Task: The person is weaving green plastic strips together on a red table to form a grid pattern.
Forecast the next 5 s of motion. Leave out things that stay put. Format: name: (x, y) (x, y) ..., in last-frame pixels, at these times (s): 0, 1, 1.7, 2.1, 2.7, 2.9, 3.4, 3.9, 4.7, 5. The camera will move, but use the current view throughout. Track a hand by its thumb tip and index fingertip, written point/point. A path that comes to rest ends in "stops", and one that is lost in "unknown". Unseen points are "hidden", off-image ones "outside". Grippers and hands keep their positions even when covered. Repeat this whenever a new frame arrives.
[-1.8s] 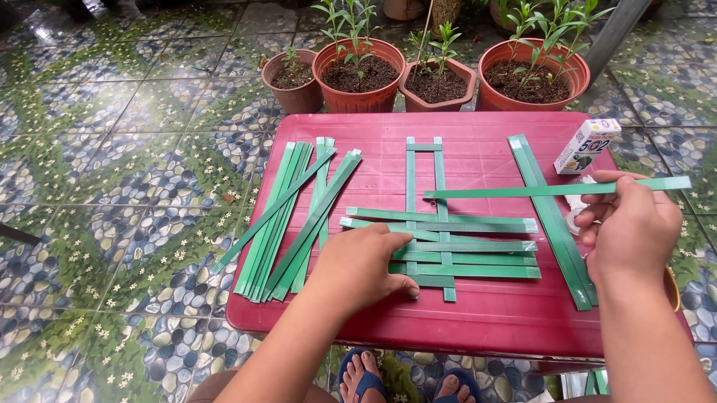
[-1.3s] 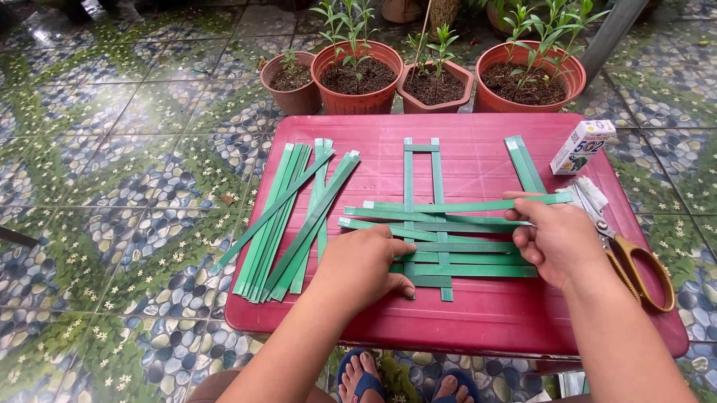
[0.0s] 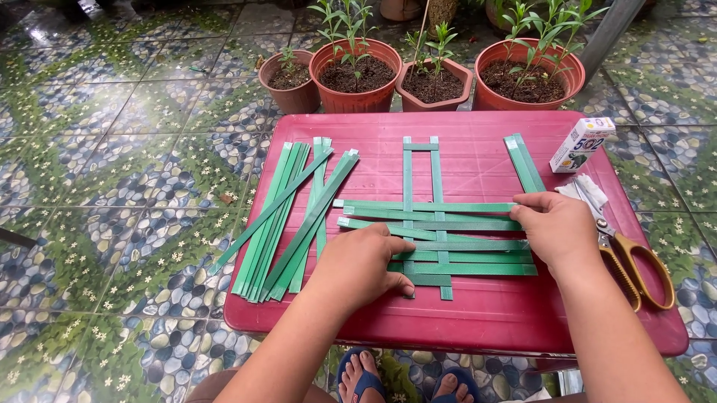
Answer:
green plastic strip: (309, 224) (309, 224) (309, 224) (309, 224) (309, 224) (309, 224) (309, 224) (309, 224) (310, 213) (338, 181)
left hand: (416, 293)/(411, 245) (331, 214)/(328, 202) (344, 215)/(337, 195) (342, 218)/(338, 191) (341, 223)/(339, 193) (345, 222)/(343, 192) (345, 223)/(342, 192) (346, 223)/(342, 193) (303, 216)/(305, 209) (324, 191)/(335, 183)
right hand: (514, 210)/(513, 202) (529, 204)/(528, 194) (535, 209)/(520, 194) (503, 230)/(476, 205) (478, 244)/(445, 213) (477, 246)/(444, 213) (485, 242)/(462, 196) (483, 241)/(463, 194) (492, 235)/(472, 196) (487, 222)/(472, 188)

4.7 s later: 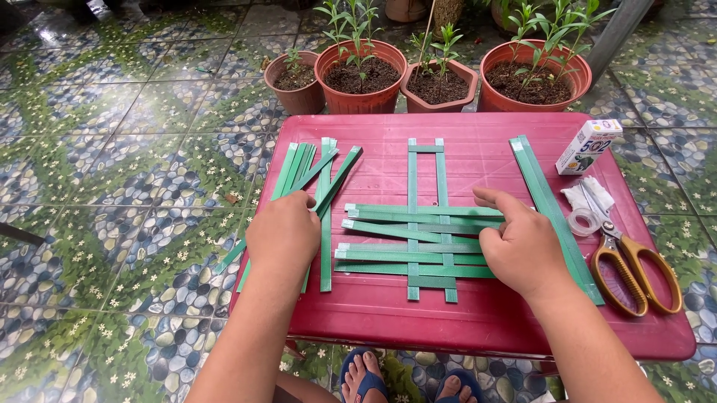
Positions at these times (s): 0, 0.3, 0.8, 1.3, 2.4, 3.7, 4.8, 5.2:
green plastic strip: (315, 213) (344, 181) (457, 203) (362, 178) (362, 188) (427, 200) (433, 201) (433, 201)
left hand: (308, 216)/(310, 209) (329, 192)/(340, 184) (372, 211)/(369, 213) (280, 162)/(286, 173) (296, 169)/(303, 171) (350, 186)/(341, 191) (433, 283)/(410, 201) (426, 285)/(405, 201)
right hand: (497, 237)/(477, 198) (491, 224)/(477, 189) (524, 181)/(513, 187) (499, 200)/(486, 198) (446, 246)/(446, 229) (441, 249)/(444, 230) (438, 236)/(448, 202) (426, 250)/(451, 203)

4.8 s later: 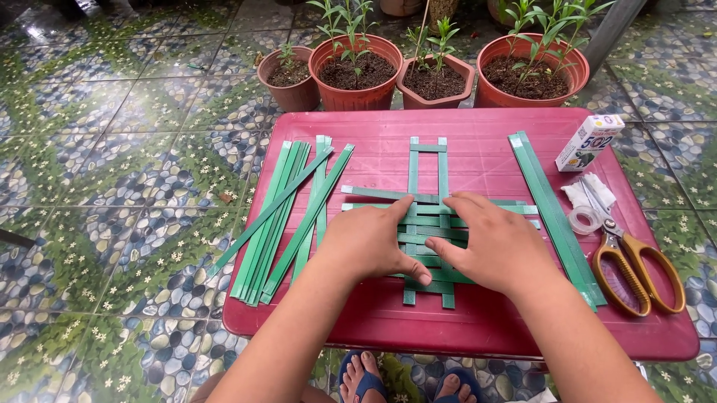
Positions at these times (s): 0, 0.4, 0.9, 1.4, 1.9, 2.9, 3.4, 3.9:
green plastic strip: (308, 222) (308, 222) (308, 222) (308, 222) (309, 209) (573, 178) (514, 188) (450, 194)
left hand: (431, 285)/(406, 200) (424, 286)/(402, 200) (423, 288)/(402, 202) (329, 219)/(310, 202) (304, 215)/(301, 207) (417, 291)/(411, 225) (417, 297)/(416, 242) (418, 300)/(417, 244)
right hand: (435, 236)/(446, 200) (423, 250)/(449, 201) (432, 249)/(447, 203) (461, 226)/(470, 194) (469, 220)/(473, 195) (607, 162)/(587, 171) (554, 169)/(551, 179) (522, 187)/(519, 201)

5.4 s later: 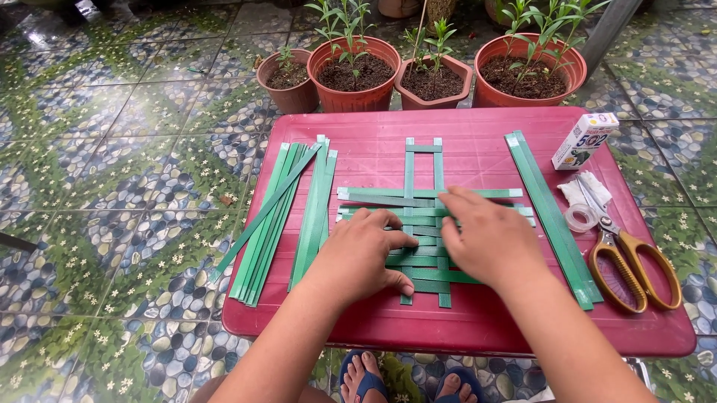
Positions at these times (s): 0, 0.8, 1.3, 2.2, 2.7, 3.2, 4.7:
green plastic strip: hidden hidden hidden (293, 215) (300, 185) (356, 192) (410, 180)
left hand: (414, 294)/(414, 246) (413, 294)/(413, 246) (416, 291)/(413, 245) (311, 231)/(299, 222) (304, 197)/(310, 190) (309, 168)/(308, 177) (351, 184)/(333, 170)
right hand: (449, 219)/(440, 198) (437, 222)/(432, 207) (451, 226)/(444, 207) (456, 226)/(450, 210) (459, 219)/(450, 210) (457, 211)/(448, 214) (422, 266)/(425, 236)

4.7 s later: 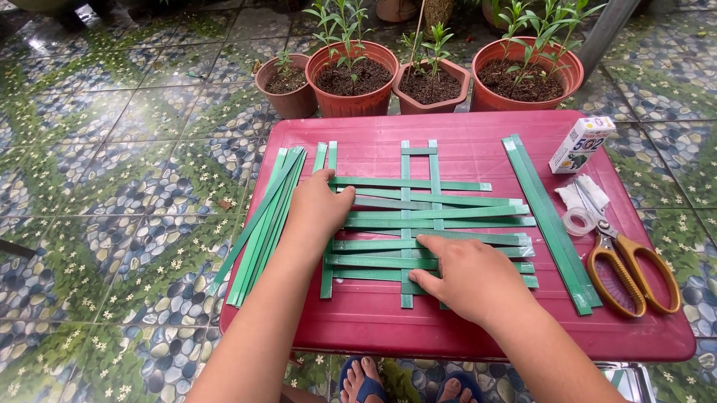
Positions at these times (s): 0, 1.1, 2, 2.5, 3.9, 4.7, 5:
green plastic strip: (328, 241) (328, 241) (325, 216) (331, 188) (572, 199) (573, 180) (562, 167)
left hand: (348, 188)/(330, 174) (358, 195)/(362, 180) (318, 233)/(305, 220) (324, 196)/(330, 194) (429, 303)/(418, 294) (425, 294)/(413, 291) (426, 292)/(414, 290)
right hand: (419, 270)/(423, 240) (420, 273)/(424, 242) (420, 275)/(424, 243) (420, 269)/(423, 235) (641, 166)/(632, 170) (642, 172)/(640, 176) (630, 168)/(627, 173)

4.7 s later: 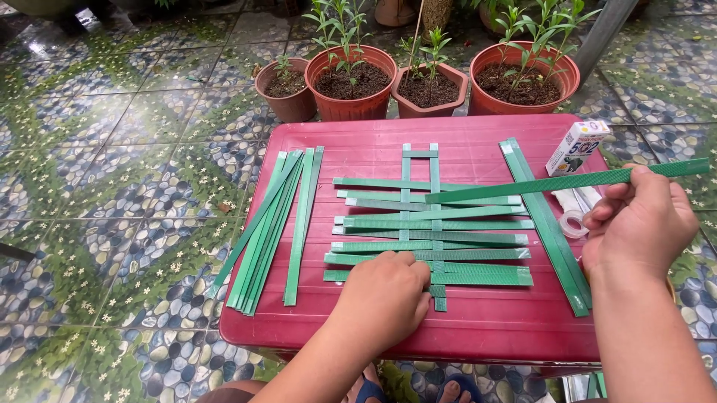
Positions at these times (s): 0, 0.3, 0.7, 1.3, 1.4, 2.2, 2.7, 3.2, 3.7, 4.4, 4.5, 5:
green plastic strip: (567, 182) (556, 170) (534, 164) (465, 172) (449, 176) (434, 177) stops
green plastic strip: (299, 226) (299, 226) (299, 226) (299, 226) (299, 226) (299, 226) (299, 226) (298, 225) (336, 196) (453, 258) (454, 258) (461, 257)
left hand: (423, 295)/(411, 292) (424, 294)/(412, 291) (426, 295)/(416, 293) (459, 308)/(465, 261) (458, 308)/(466, 263) (447, 307)/(462, 263) (442, 284)/(444, 241) (286, 250)/(284, 245) (332, 219)/(339, 214) (432, 318)/(421, 243) (432, 317)/(422, 244) (433, 311)/(419, 240)
right hand: (634, 174)/(632, 178) (623, 171)/(620, 176) (594, 159)/(592, 173) (514, 162)/(511, 179) (495, 171)/(495, 183) (489, 195)/(481, 179) (524, 179)/(505, 159) (529, 186)/(513, 174) (514, 190)/(503, 171) (475, 195)/(466, 176) (476, 197)/(462, 177) (484, 191)/(474, 163)

